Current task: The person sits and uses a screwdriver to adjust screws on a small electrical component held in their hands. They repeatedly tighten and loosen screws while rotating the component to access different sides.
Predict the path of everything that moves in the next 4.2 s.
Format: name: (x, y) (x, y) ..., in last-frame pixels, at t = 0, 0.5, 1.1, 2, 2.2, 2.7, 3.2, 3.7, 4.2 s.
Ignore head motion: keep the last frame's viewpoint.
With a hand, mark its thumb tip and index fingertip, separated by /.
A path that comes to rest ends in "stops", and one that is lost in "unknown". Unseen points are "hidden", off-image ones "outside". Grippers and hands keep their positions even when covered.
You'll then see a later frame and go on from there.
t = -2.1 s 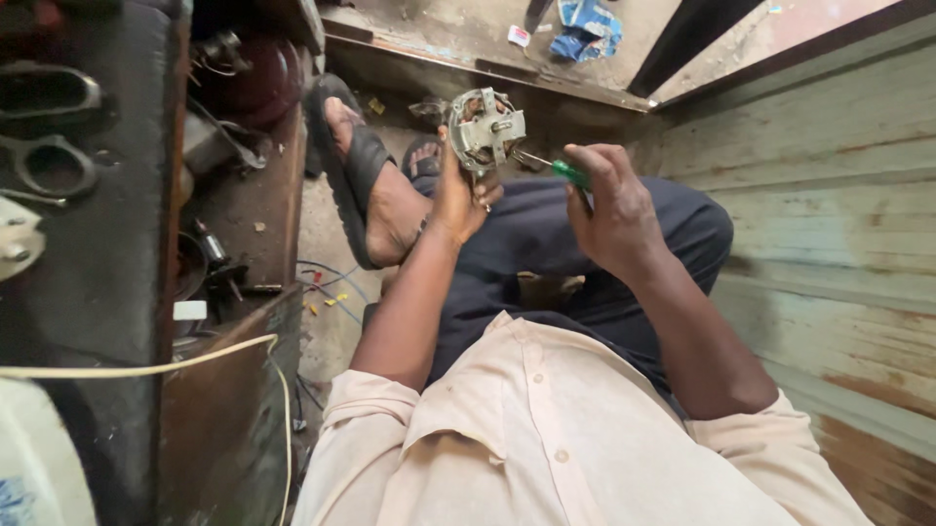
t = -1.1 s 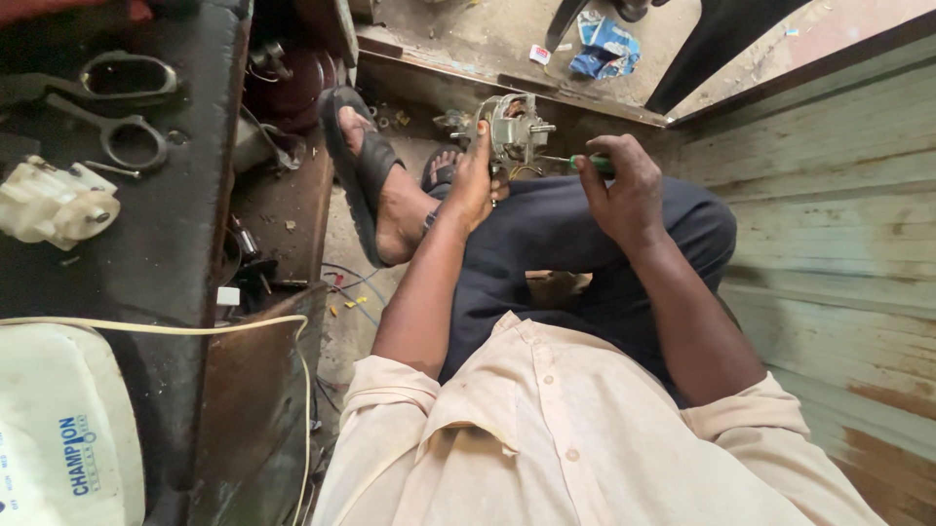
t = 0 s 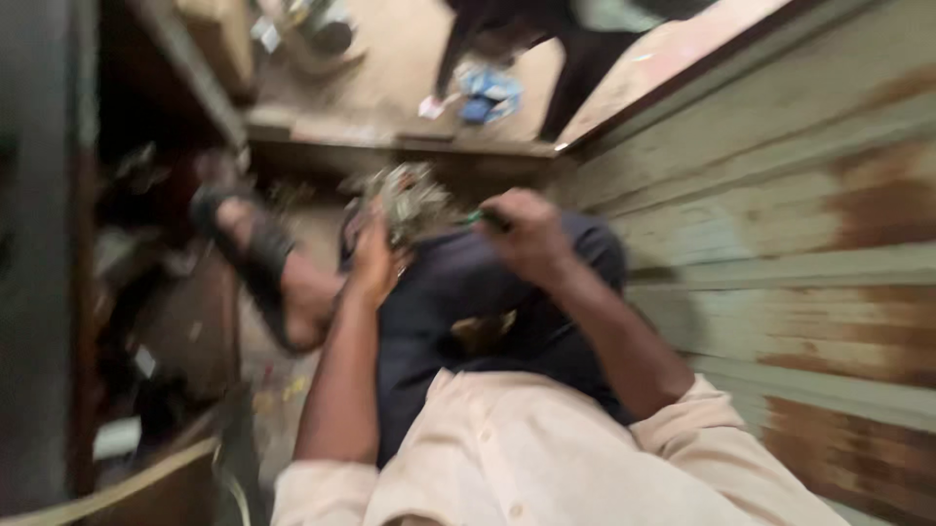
small metal electric motor: (405, 200) (409, 192) (410, 195) (409, 194) (414, 192) (427, 198) (447, 198) (393, 237) (432, 203)
green-handled screwdriver: (478, 216) (482, 211) (481, 209) (480, 212) (477, 205) (280, 111) hidden hidden hidden
left hand: (378, 200)/(393, 195) (373, 193)/(405, 190) (377, 194)/(409, 194) (370, 193)/(403, 192) (379, 192)/(406, 199) (397, 192)/(404, 188) (390, 218)/(406, 209) (401, 211)/(422, 208) (390, 220)/(415, 221)
right hand: (482, 220)/(487, 207) (476, 218)/(488, 188) (480, 214)/(489, 191) (476, 219)/(483, 196) (482, 209)/(490, 192) (262, 159)/(232, 141) (44, 322)/(30, 314) (52, 414)/(33, 392) (177, 308)/(150, 290)

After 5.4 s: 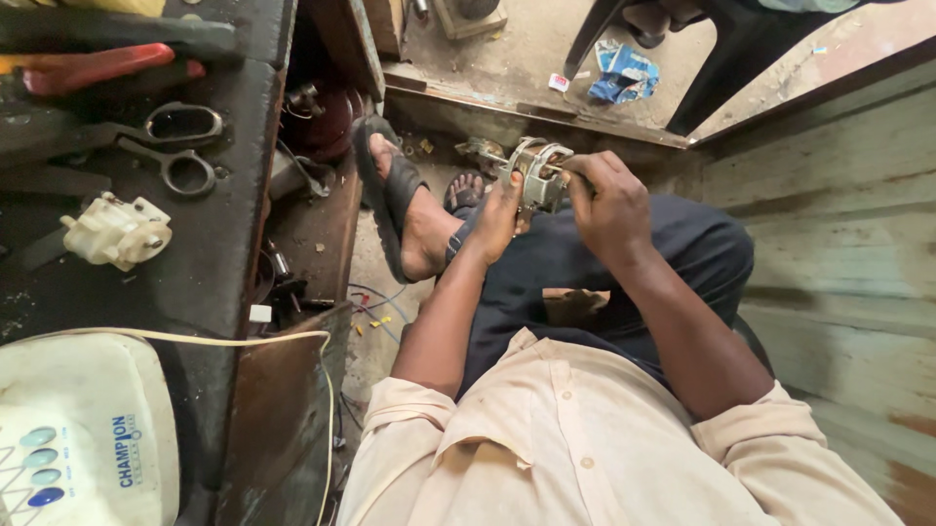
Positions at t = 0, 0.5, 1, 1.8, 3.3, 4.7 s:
green-handled screwdriver: hidden hidden hidden (590, 171) hidden (594, 196)
right hand: (568, 175)/(569, 167) (565, 169)/(567, 162) (564, 170)/(566, 163) (552, 167)/(573, 167) (691, 226)/(714, 200) (600, 214)/(606, 211)

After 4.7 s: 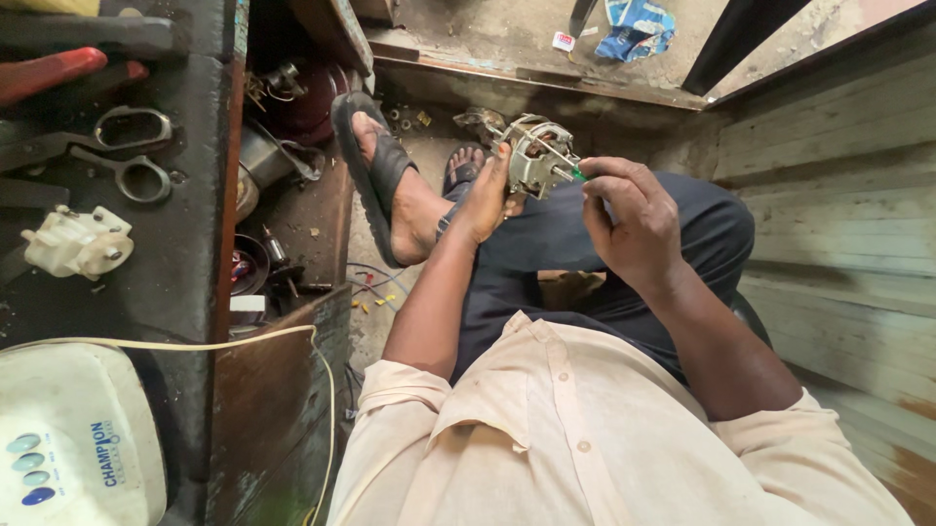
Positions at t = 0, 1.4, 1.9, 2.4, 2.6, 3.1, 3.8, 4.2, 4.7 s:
green-handled screwdriver: (578, 172) (590, 162) (598, 160) (595, 158) (593, 161) (591, 161) (595, 156) stops
right hand: (586, 191)/(590, 187) (578, 170)/(609, 134) (584, 166)/(627, 119) (579, 168)/(618, 127) (585, 178)/(616, 130) (582, 174)/(614, 127) (582, 169)/(621, 123) (576, 173)/(618, 126) (587, 171)/(630, 116)

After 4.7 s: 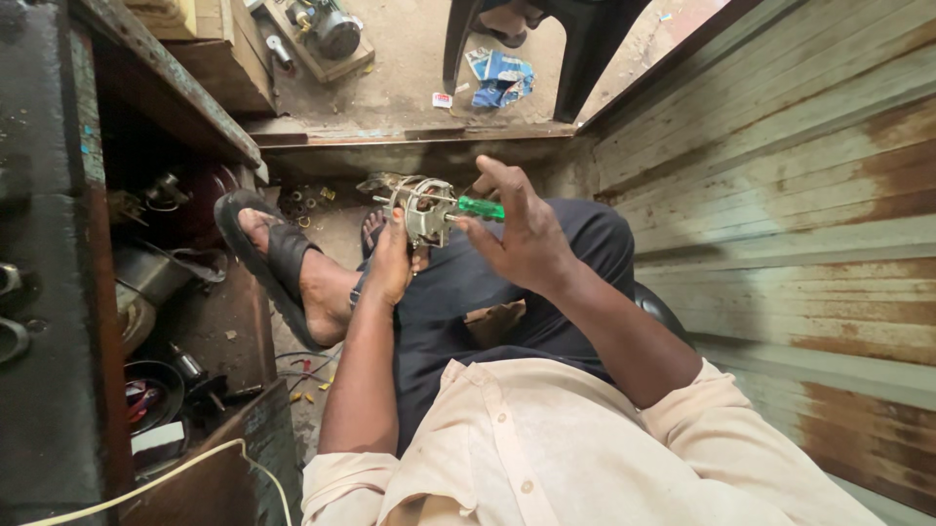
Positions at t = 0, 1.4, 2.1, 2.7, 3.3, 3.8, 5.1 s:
right hand: (465, 219)/(484, 167) (464, 214)/(473, 169) (457, 206)/(474, 169) (462, 218)/(473, 170) (462, 207)/(478, 168) (460, 204)/(476, 172) (479, 200)/(492, 163)

